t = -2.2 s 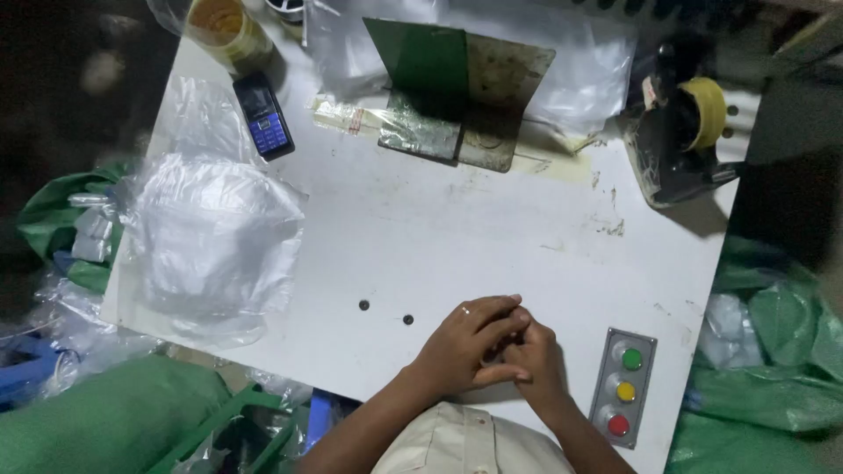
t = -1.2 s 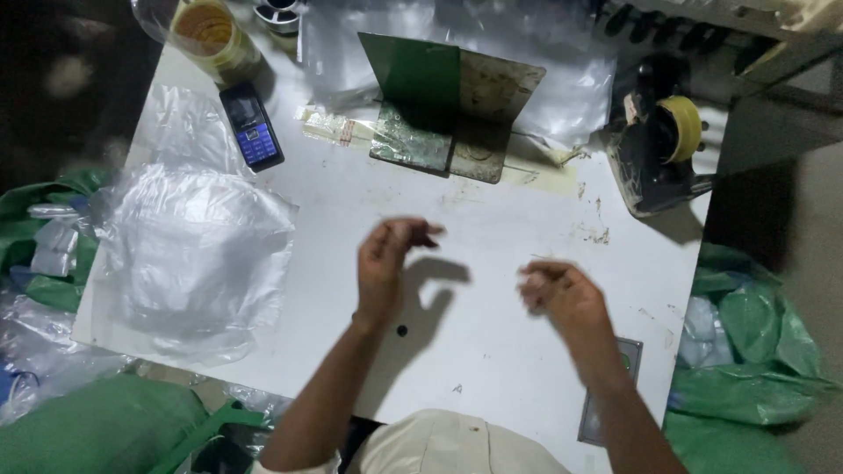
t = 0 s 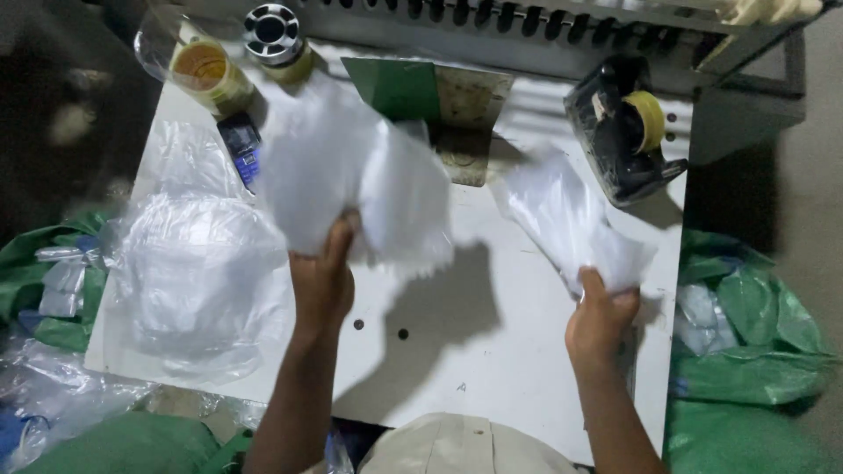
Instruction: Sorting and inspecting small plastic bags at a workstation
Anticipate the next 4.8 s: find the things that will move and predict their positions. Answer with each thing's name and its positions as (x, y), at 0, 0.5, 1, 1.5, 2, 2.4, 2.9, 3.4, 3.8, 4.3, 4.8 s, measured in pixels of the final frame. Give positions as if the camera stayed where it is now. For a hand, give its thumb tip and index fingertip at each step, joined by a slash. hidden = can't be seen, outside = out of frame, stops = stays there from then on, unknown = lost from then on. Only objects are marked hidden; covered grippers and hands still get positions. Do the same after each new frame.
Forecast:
stack of small clear plastic bags: (356, 178) (416, 294) stops
stack of small clear plastic bags: (569, 224) (566, 283) (560, 270) stops
single small clear plastic bag: hidden hidden hidden hidden hidden (395, 291) (340, 347) (346, 361) (418, 307) (364, 306) (345, 347)
left hand: (356, 216)/(352, 204) (391, 310)/(344, 297) (368, 302)/(362, 303) (369, 304)/(365, 294) (378, 311)/(357, 296) (368, 315)/(355, 297) (278, 395)/(246, 365) (267, 387)/(241, 368) (370, 288)/(355, 268) (330, 345)/(303, 312) (267, 359)/(240, 335)
right hand: (578, 258)/(619, 248) (601, 326)/(649, 315) (544, 298)/(548, 301) (457, 319)/(462, 316) (413, 332)/(413, 327) (408, 335)/(411, 328) (425, 334)/(432, 290) (416, 355)/(407, 363) (493, 331)/(517, 302) (452, 300)/(458, 269) (419, 345)/(414, 297)

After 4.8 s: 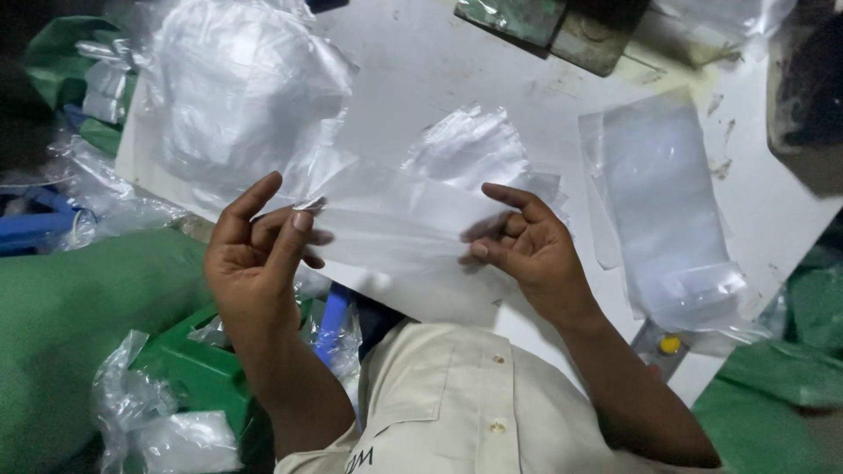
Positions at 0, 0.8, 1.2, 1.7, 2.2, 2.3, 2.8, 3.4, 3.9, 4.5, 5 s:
stack of small clear plastic bags: (481, 165) (481, 165) (481, 165) (481, 165) (481, 165) (481, 165) (481, 165) (446, 208) (525, 293) (514, 314) (530, 276)
single small clear plastic bag: (393, 226) (482, 223) (485, 230) (484, 232) (484, 231) (484, 230) (490, 199) hidden hidden hidden hidden
left hand: (302, 215)/(275, 179) (421, 187)/(405, 152) (424, 199)/(403, 159) (418, 198)/(404, 162) (418, 200)/(401, 162) (416, 200)/(400, 162) (423, 171)/(414, 134) (439, 226)/(369, 193) (484, 305)/(480, 285) (505, 281)/(474, 305) (494, 268)/(501, 259)
right hand: (476, 247)/(483, 191) (559, 255)/(578, 215) (555, 255)/(584, 223) (555, 255)/(589, 221) (579, 252)/(596, 224) (591, 252)/(598, 225) (569, 233)/(596, 209) (487, 237)/(519, 200) (510, 336)/(567, 213) (508, 345)/(535, 357) (520, 279)/(529, 261)

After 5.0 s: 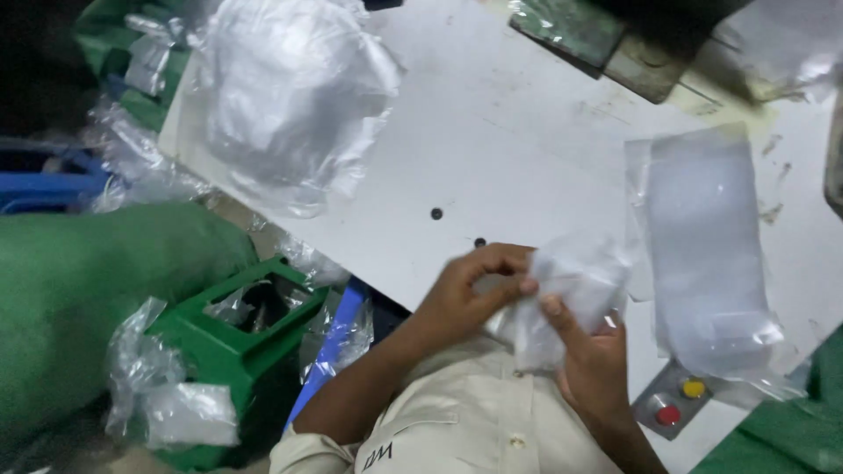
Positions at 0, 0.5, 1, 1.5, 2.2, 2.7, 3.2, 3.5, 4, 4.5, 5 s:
stack of small clear plastic bags: (569, 296) (591, 294) (530, 287) (516, 296) (567, 266) (531, 276) (529, 307) (527, 313) (524, 320) (556, 307) (553, 266)
clear plastic wrapper bag: hidden (333, 133) (475, 239) (513, 289) (567, 269) (533, 276) (532, 307) (530, 313) (527, 320) (564, 310) (558, 268)
left hand: (530, 283)/(535, 274) (330, 148)/(324, 172) (513, 270)/(493, 266) (563, 261)/(542, 271) (571, 263)/(573, 246) (534, 253)/(529, 236) (537, 294)/(538, 275) (533, 295)/(527, 271) (533, 287)/(519, 282) (540, 297)/(533, 296) (553, 312)/(547, 307)
right hand: (551, 297)/(560, 279) (576, 296)/(594, 265) (521, 295)/(529, 277) (530, 301)/(526, 299) (602, 266)/(601, 244) (563, 264)/(555, 243) (536, 308)/(573, 258) (547, 306)/(556, 279) (547, 299)/(552, 295) (785, 240)/(813, 229) outside

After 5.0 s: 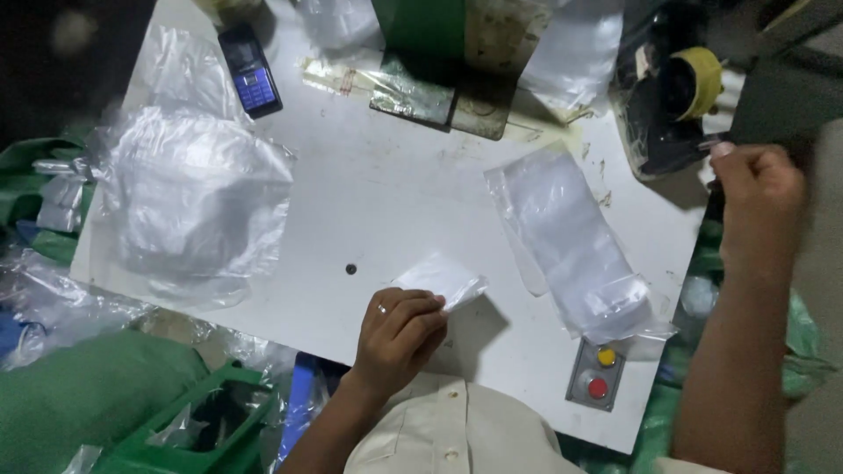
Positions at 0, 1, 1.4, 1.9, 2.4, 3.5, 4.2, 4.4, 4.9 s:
stack of small clear plastic bags: (441, 283) (523, 336) (738, 307) hidden hidden hidden hidden hidden hidden
stack of small clear plastic bags: (569, 244) (569, 244) (569, 244) (554, 245) (529, 244) (463, 307) (505, 297) (490, 303) (504, 296)
clear plastic wrapper bag: (441, 283) (523, 336) (738, 307) hidden hidden hidden hidden hidden hidden
clear plastic wrapper bag: hidden hidden hidden hidden hidden hidden hidden (254, 212) (290, 218)
left hand: (448, 320)/(441, 318) (497, 306)/(491, 296) (465, 292)/(460, 292) (465, 296)/(459, 295) (511, 297)/(494, 283) (431, 314)/(434, 299) (259, 265)/(237, 254) (253, 245)/(245, 246) (305, 242)/(305, 241)
right hand: (721, 149)/(723, 165) (519, 338)/(519, 323) (717, 321)/(756, 313) (540, 251)/(599, 232) (532, 290)/(552, 259) (450, 323)/(455, 304) (487, 303)/(502, 278) (474, 306)/(486, 283) (483, 303)/(500, 285)

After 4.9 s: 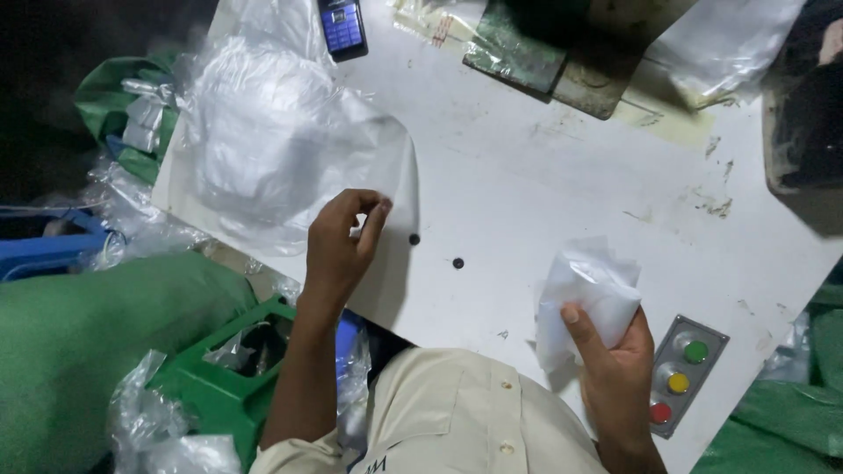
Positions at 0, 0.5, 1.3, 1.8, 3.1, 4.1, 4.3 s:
stack of small clear plastic bags: (589, 300) (531, 278) (529, 248) (678, 264) stops
stack of small clear plastic bags: outside outside outside outside (516, 197) (488, 184) (488, 184)
stack of small clear plastic bags: (722, 46) (722, 46) (722, 46) (722, 46) (786, 210) (516, 378) (543, 345)
clear plastic wrapper bag: (369, 178) (490, 278) (509, 232) (682, 264) stops
left hand: (384, 207)/(383, 206) (476, 245)/(483, 248) (563, 264)/(556, 256) (496, 94)/(508, 86) (500, 180)/(498, 136) (495, 388)/(487, 339) (517, 325)/(491, 288)
right hand: (570, 307)/(589, 289) (520, 283)/(532, 272) (543, 300)/(532, 273) (762, 249)/(773, 230) (771, 247)/(818, 220) (541, 366)/(514, 352) (544, 339)/(538, 329)

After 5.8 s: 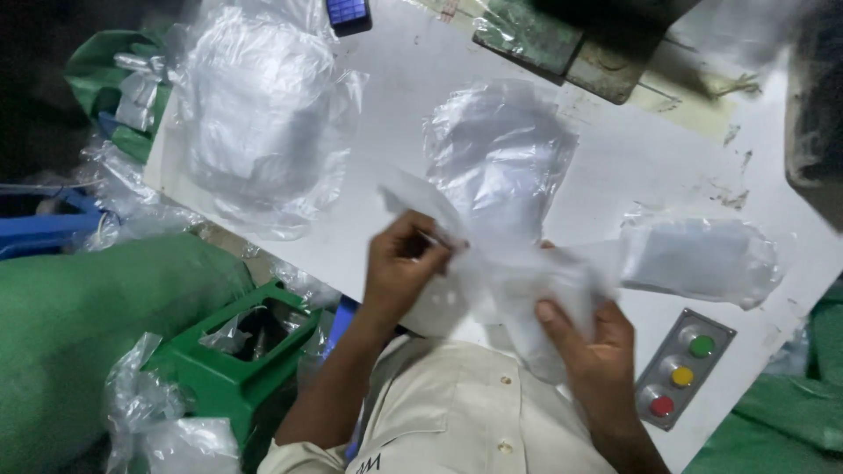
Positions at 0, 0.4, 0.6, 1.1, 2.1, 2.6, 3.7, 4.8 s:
stack of small clear plastic bags: (553, 305) (541, 303) (538, 279) (562, 279) (585, 304) (567, 312) (627, 268) (651, 286)
clear plastic wrapper bag: (441, 244) (520, 269) (533, 256) (545, 265) (578, 306) (563, 314) (616, 267) (636, 285)
left hand: (456, 248)/(439, 237) (479, 226)/(507, 235) (548, 264)/(535, 266) (639, 372)/(631, 357) (580, 295)/(577, 287) (557, 282)/(561, 286) (605, 310)/(606, 305) (649, 325)/(646, 323)
right hand: (538, 306)/(549, 260) (537, 304)/(542, 276) (525, 325)/(517, 293) (559, 349)/(572, 316) (564, 340)/(611, 306) (541, 355)/(549, 326) outside (751, 359)/(719, 381)

